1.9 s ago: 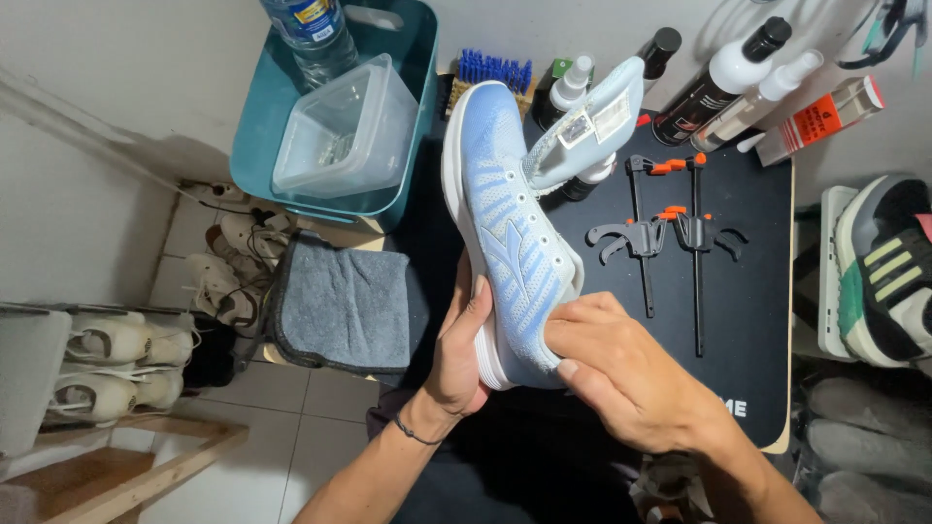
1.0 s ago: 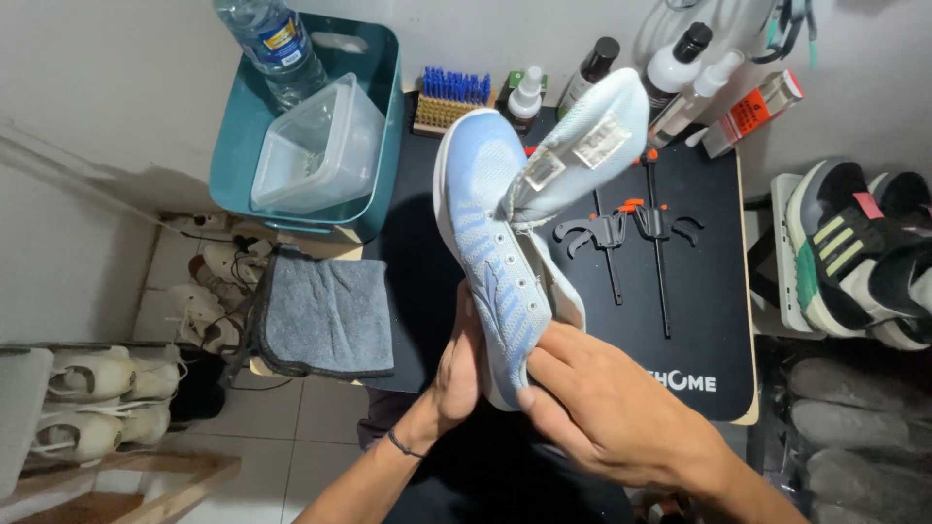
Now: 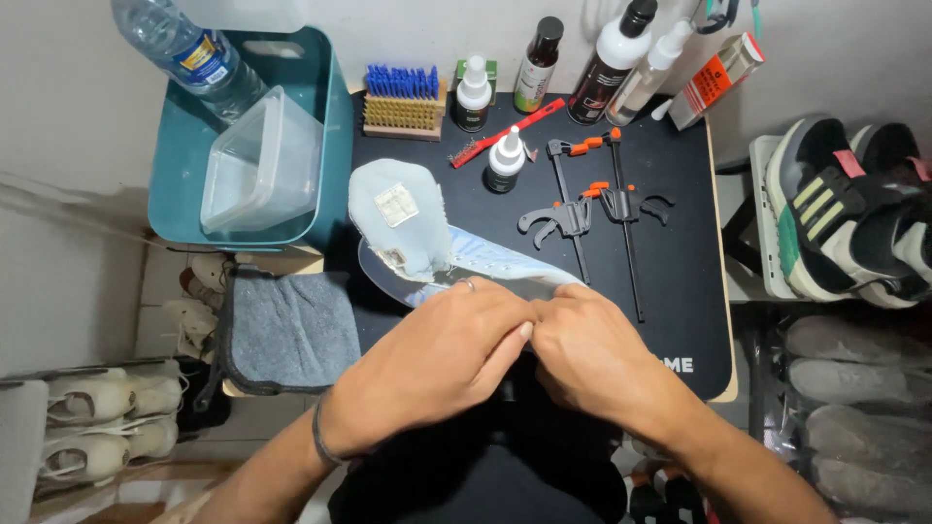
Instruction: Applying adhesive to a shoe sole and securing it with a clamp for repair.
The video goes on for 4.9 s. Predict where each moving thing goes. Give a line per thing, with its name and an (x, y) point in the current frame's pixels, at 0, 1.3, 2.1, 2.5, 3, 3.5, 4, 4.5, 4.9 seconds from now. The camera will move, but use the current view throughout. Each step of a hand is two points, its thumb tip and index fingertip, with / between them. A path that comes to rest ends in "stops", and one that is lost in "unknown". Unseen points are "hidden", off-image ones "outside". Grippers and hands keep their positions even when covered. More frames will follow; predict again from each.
light blue sneaker: (473, 265) (480, 264) (502, 255) (481, 262) (481, 267) (475, 263) (477, 271) (485, 274) (490, 257)
left hand: (524, 323)/(532, 331) (507, 333)/(529, 340) (559, 344)/(506, 313) (540, 347)/(511, 294) (507, 347)/(482, 314) (509, 342)/(477, 312) (506, 351)/(462, 320) (480, 310)/(485, 324) (493, 335)/(483, 317)
right hand: (539, 359)/(540, 350) (620, 318)/(604, 301) (604, 264)/(588, 240) (567, 285)/(559, 278) (547, 287)/(549, 270) (555, 264)/(548, 273) (553, 282)/(541, 274) (564, 280)/(545, 260) (589, 271)/(523, 247)

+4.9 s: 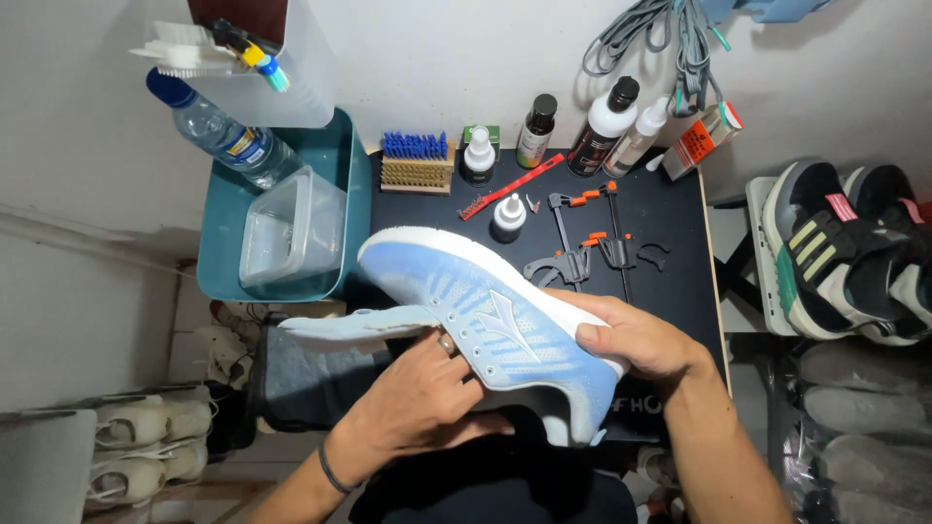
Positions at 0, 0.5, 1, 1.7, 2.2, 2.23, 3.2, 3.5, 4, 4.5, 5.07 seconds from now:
light blue sneaker: (492, 320) (483, 266) (454, 286) (442, 305) (430, 313) (427, 314) (466, 316) (472, 315) (484, 317) (474, 328) (469, 329)
left hand: (494, 392)/(486, 374) (528, 416)/(495, 425) (488, 429)/(445, 446) (486, 412)/(446, 432) (485, 410)/(458, 438) (487, 409)/(450, 444) (526, 407)/(501, 396) (528, 399)/(500, 386) (418, 356)/(412, 340) (469, 341)/(474, 337) (471, 352)/(472, 339)
right hand: (576, 338)/(523, 304) (567, 333)/(511, 251) (536, 345)/(496, 269) (526, 375)/(481, 290) (485, 380)/(471, 296) (484, 379)/(468, 296) (485, 358)/(485, 335) (489, 354)/(489, 341) (500, 347)/(496, 327) (487, 355)/(487, 341) (487, 361)/(488, 345)

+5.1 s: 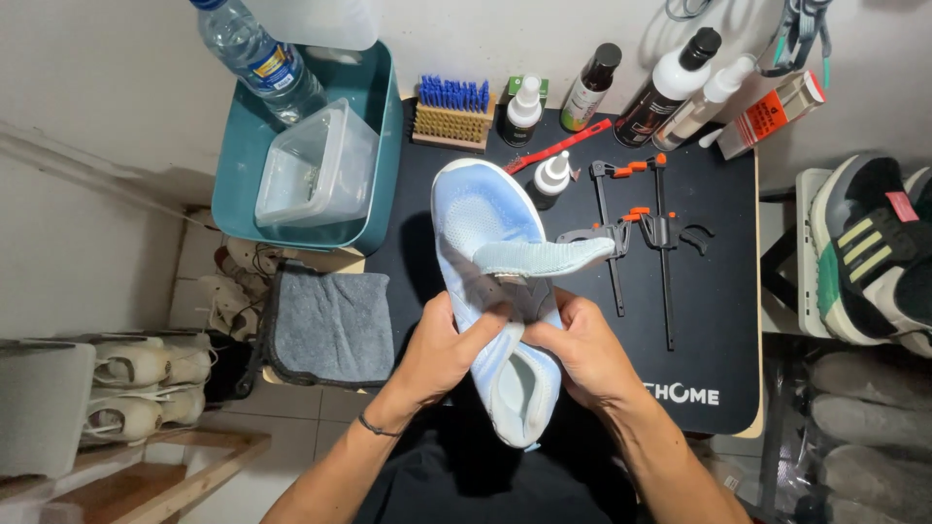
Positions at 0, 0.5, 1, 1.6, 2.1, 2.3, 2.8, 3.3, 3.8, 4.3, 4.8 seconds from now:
left hand: (500, 318)/(501, 305) (492, 313)/(498, 311) (511, 318)/(509, 305) (513, 311)/(508, 294) (520, 316)/(517, 289) (529, 325)/(504, 279) (522, 326)/(514, 290) (520, 318)/(511, 311) (506, 321)/(498, 317) (506, 320)/(493, 321) (496, 321)/(485, 323)
right hand: (516, 330)/(517, 313) (505, 327)/(509, 313) (500, 323)/(512, 307) (511, 320)/(520, 292) (523, 329)/(527, 303) (525, 335)/(534, 312) (532, 328)/(537, 317) (511, 322)/(518, 300) (513, 322)/(512, 298) (507, 313)/(512, 299) (500, 318)/(507, 302)

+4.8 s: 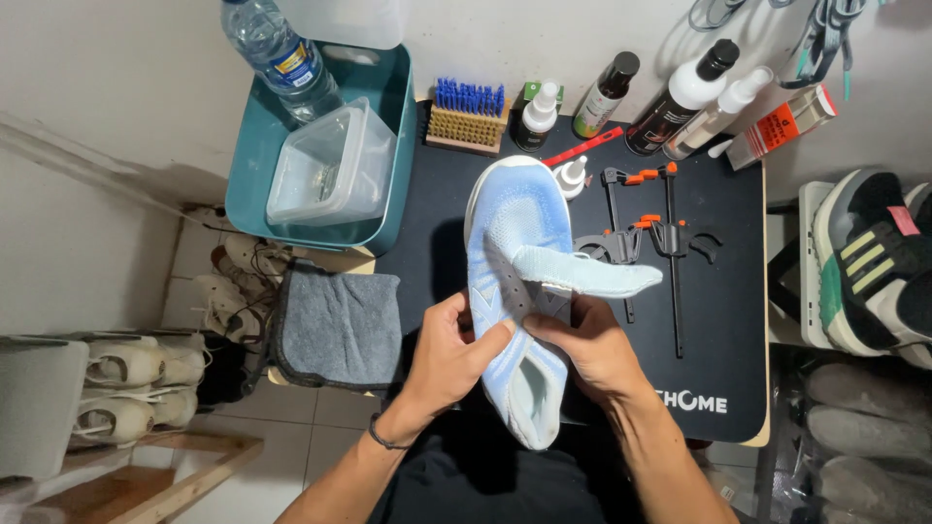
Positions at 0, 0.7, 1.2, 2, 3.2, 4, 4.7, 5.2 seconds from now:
light blue sneaker: (521, 294) (515, 295) (509, 290) (499, 287) (504, 284) (508, 283) (501, 285) (515, 286)
black and orange bar clamp: (617, 245) (617, 245) (625, 250) (652, 296) (619, 293) (620, 312) (565, 305) (561, 333)
left hand: (515, 323)/(503, 324) (541, 303)/(530, 305) (533, 288)/(525, 283) (517, 284)/(514, 274) (534, 283)/(535, 274) (522, 282)/(523, 273) (517, 292)/(521, 283) (547, 299)/(530, 275)
right hand: (517, 320)/(523, 304) (587, 295)/(582, 285) (632, 279)/(650, 267) (684, 316)/(678, 295) (648, 313)/(664, 306) (615, 322)/(619, 296) (584, 310)/(594, 306) (594, 316)/(607, 298)

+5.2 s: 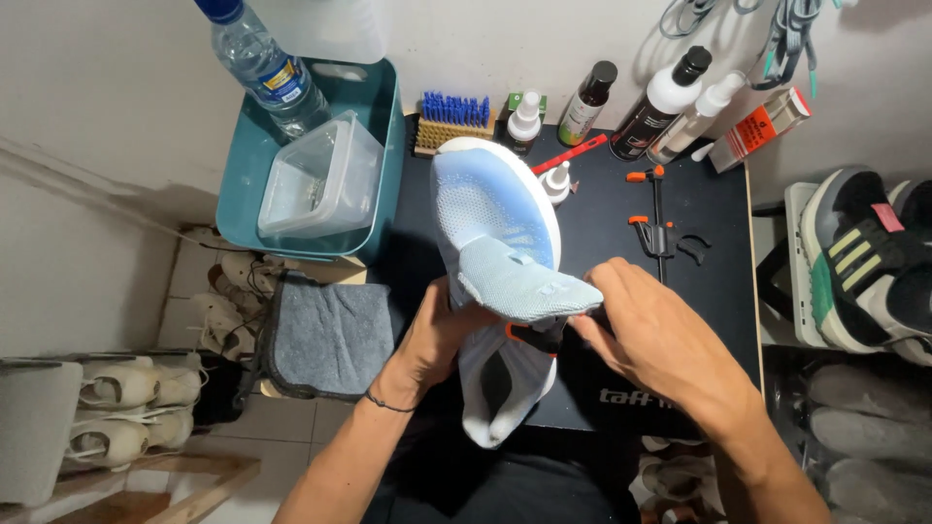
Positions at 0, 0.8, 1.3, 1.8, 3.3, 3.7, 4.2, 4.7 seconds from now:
light blue sneaker: (502, 288) (500, 288) (517, 292) (525, 290) (523, 282) (520, 286) (509, 281) (509, 283)
black and orange bar clamp: (550, 333) (585, 292) (599, 296) (596, 282) (574, 329) (590, 272) (609, 298) (606, 296)
left hand: (534, 298)/(518, 277) (505, 306)/(510, 282) (525, 318)/(527, 270) (545, 312)/(539, 275) (554, 300)/(538, 290) (554, 301)/(537, 283) (543, 293)/(518, 263) (539, 294)/(513, 260)
right hand: (581, 315)/(594, 296) (589, 308)/(611, 293) (598, 309)/(624, 304) (611, 307)/(632, 310) (614, 309)/(620, 304) (619, 315)/(617, 303) (608, 313)/(609, 294) (601, 320)/(616, 291)

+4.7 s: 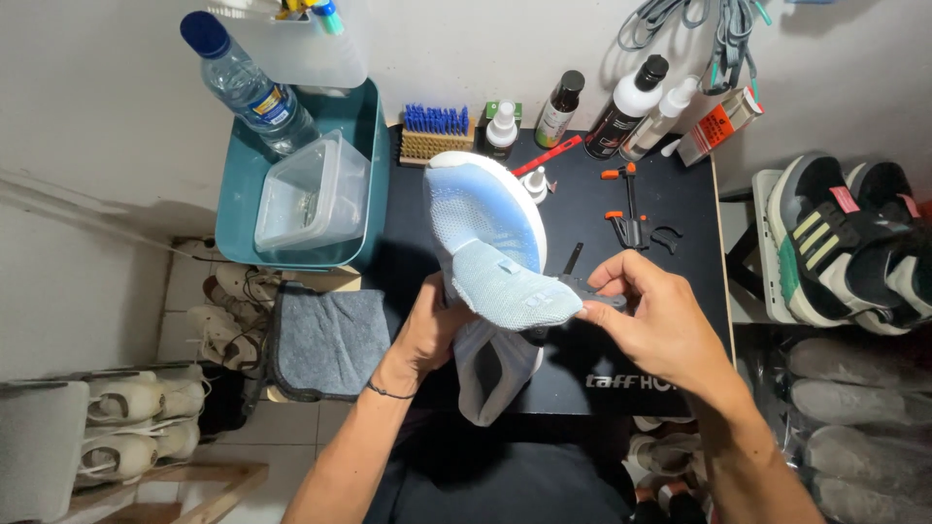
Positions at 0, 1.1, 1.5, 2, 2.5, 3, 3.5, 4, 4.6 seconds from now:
black and orange bar clamp: (582, 291) (572, 292) (577, 294) (608, 298) (540, 326) (538, 321) (545, 320) stops
left hand: (522, 293)/(498, 262) (495, 293)/(494, 279) (510, 296)/(508, 291) (525, 301)/(507, 281) (511, 297)/(513, 301) (507, 298)/(511, 296) (508, 299)/(511, 291) (499, 292)/(507, 290) (509, 299)/(512, 291)

